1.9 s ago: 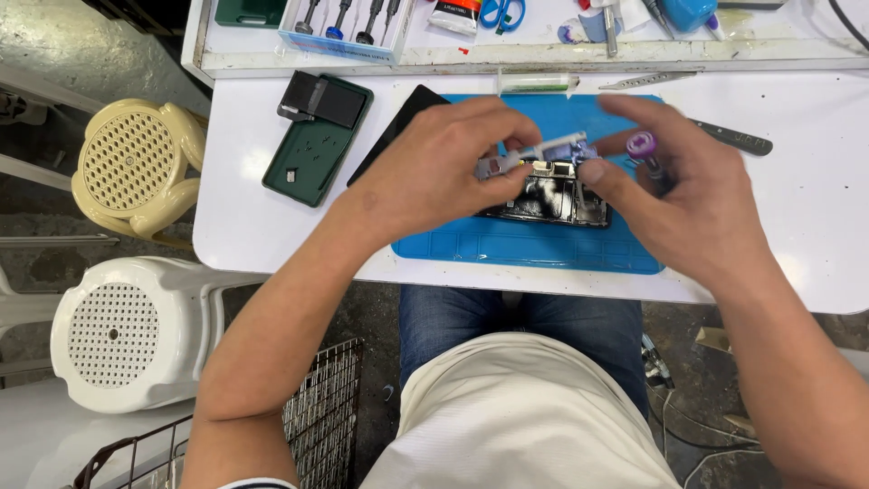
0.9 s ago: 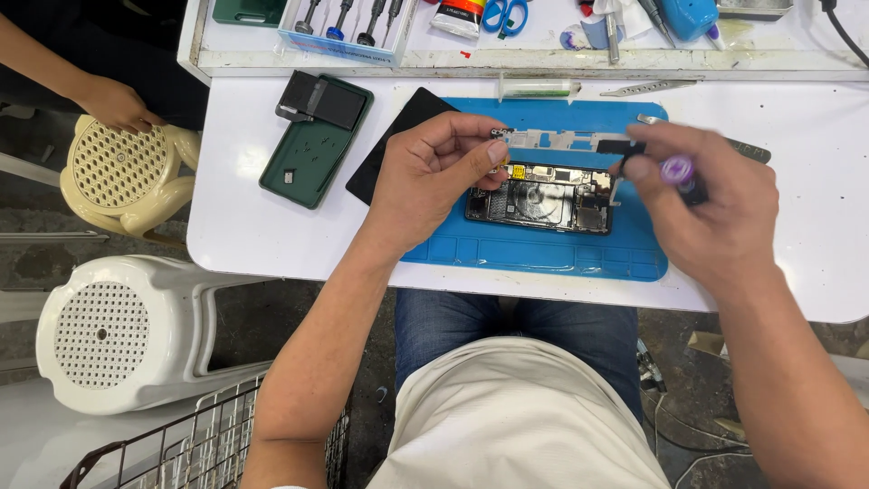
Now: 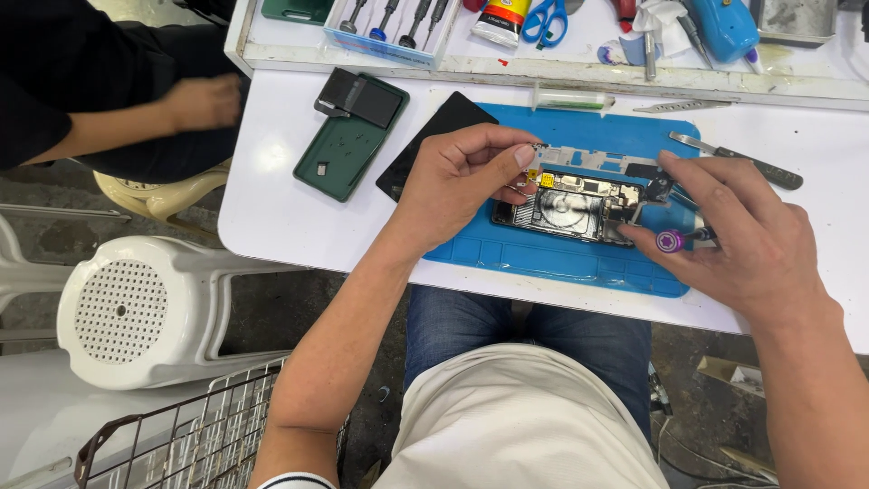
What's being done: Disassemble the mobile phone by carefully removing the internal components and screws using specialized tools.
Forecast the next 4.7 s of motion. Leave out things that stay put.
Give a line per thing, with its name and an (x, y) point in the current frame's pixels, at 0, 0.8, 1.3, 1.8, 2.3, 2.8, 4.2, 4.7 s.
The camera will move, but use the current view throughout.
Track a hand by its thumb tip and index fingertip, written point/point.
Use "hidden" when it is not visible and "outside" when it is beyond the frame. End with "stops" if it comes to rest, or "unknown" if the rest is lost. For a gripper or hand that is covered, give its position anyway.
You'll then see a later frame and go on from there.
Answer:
silver metal phone bracket: (600, 162) (556, 143) (538, 131) (541, 132) (530, 129) (557, 134) (559, 132) (565, 139)
purple-capped precision screwdriver: (693, 236) (756, 128) (682, 154) stops
blue rotary tool with metal tip: (722, 26) (722, 26) (722, 26) outside (713, 220) (586, 278) (578, 271) (577, 271)
left hand: (525, 158)/(539, 145) (480, 188)/(486, 161) (472, 193)/(475, 167) (468, 193)/(476, 160) (473, 188)/(481, 148) (491, 190)/(503, 156) stops
right hand: (625, 227)/(664, 159) (737, 138)/(745, 131) (681, 99)/(698, 75) (707, 5)/outside (718, 200)/(695, 191) (569, 288)/(577, 237) (563, 280)/(573, 234) (562, 279)/(571, 232)

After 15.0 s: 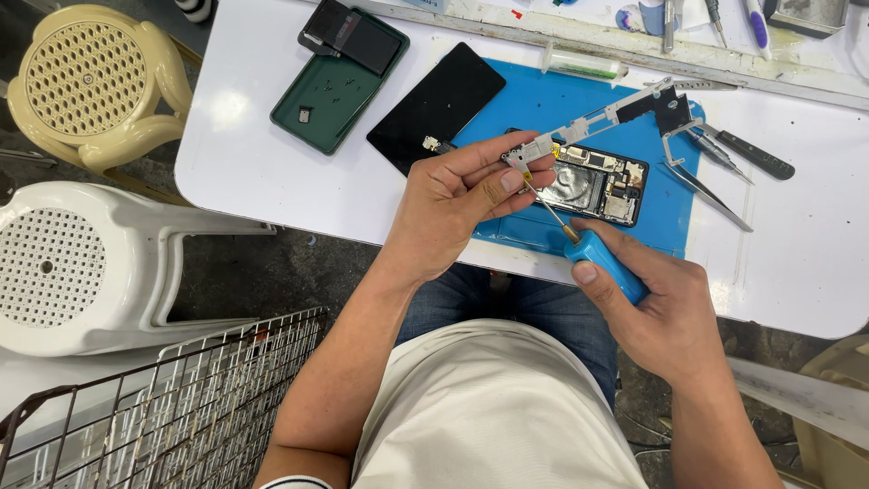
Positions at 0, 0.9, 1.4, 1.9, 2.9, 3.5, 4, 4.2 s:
silver metal phone bracket: (596, 121) (571, 94) (490, 79) (525, 191) (664, 180) (597, 156) stops
blue rotary tool with metal tip: (604, 265) (610, 278) (755, 152) (758, 114) (766, 21) stops
left hand: (517, 179)/(532, 132) (490, 155)/(513, 123) (404, 158)/(420, 117) (443, 217)/(462, 191) (402, 310)/(386, 323) (532, 197)/(519, 165) (532, 202)/(520, 172) (535, 205)/(522, 170)
right hand: (581, 267)/(573, 229) (586, 288)/(582, 243) (718, 157)/(726, 147) unknown

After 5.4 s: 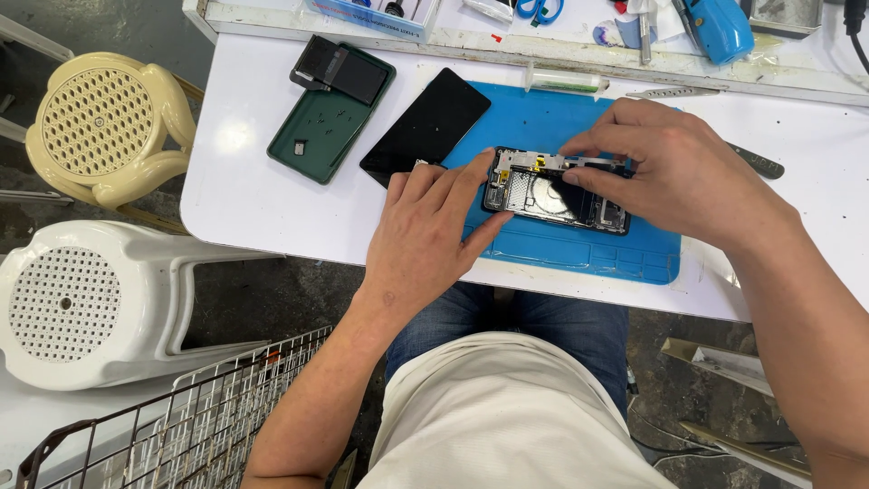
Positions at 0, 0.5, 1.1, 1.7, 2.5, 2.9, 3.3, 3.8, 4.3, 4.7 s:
silver metal phone bracket: (565, 163) (565, 167) (546, 165) (555, 168) (557, 173) (561, 172) (566, 178) stops
left hand: (509, 217)/(489, 154) (522, 216)/(505, 166) (541, 218)/(497, 172) (540, 220)/(512, 161) (536, 224)/(553, 168) (551, 230)/(582, 172) (524, 217)/(590, 182) (527, 229)/(595, 191) (548, 241)/(594, 193) (531, 185)/(537, 131)
right hand: (576, 178)/(561, 149) (572, 180)/(560, 152) (562, 182)/(549, 156) (586, 169)/(568, 151) (614, 206)/(596, 196) (633, 195)/(616, 172) (614, 240)/(605, 208) (608, 243)/(603, 217) (616, 222)/(639, 164) (601, 215)/(617, 188)

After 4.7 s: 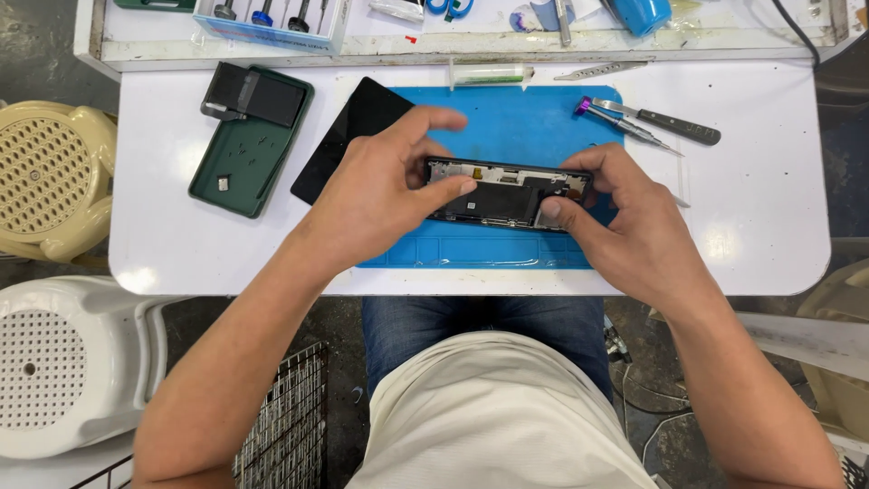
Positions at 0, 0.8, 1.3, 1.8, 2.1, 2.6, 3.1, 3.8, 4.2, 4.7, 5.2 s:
silver metal phone bracket: (516, 175) (562, 161) (556, 176) (549, 184) (577, 177) (559, 220) (557, 230) (581, 230) (573, 232) (579, 231) (569, 233)
opened smartphone body: (508, 196) (556, 188) (545, 203) (540, 207) (575, 199) (593, 233) (590, 249) (618, 235) (610, 237) stops
left hand: (473, 187)/(471, 130) (483, 203)/(485, 158) (460, 202)/(472, 162) (449, 201)/(469, 163) (496, 216)/(499, 180) (549, 302)/(576, 240) (545, 316)/(558, 230) (558, 302)/(567, 277) (553, 301)/(564, 241) (563, 328)/(565, 247) (543, 311)/(559, 257)
right hand: (551, 207)/(566, 175) (623, 172)/(645, 130) (609, 201)/(628, 164) (598, 209)/(612, 167) (633, 185)/(648, 134) (607, 189)/(630, 148) (596, 207)/(605, 165) (609, 189)/(656, 147) (597, 194)/(650, 144) (605, 189)/(653, 138) (596, 191)/(647, 141)

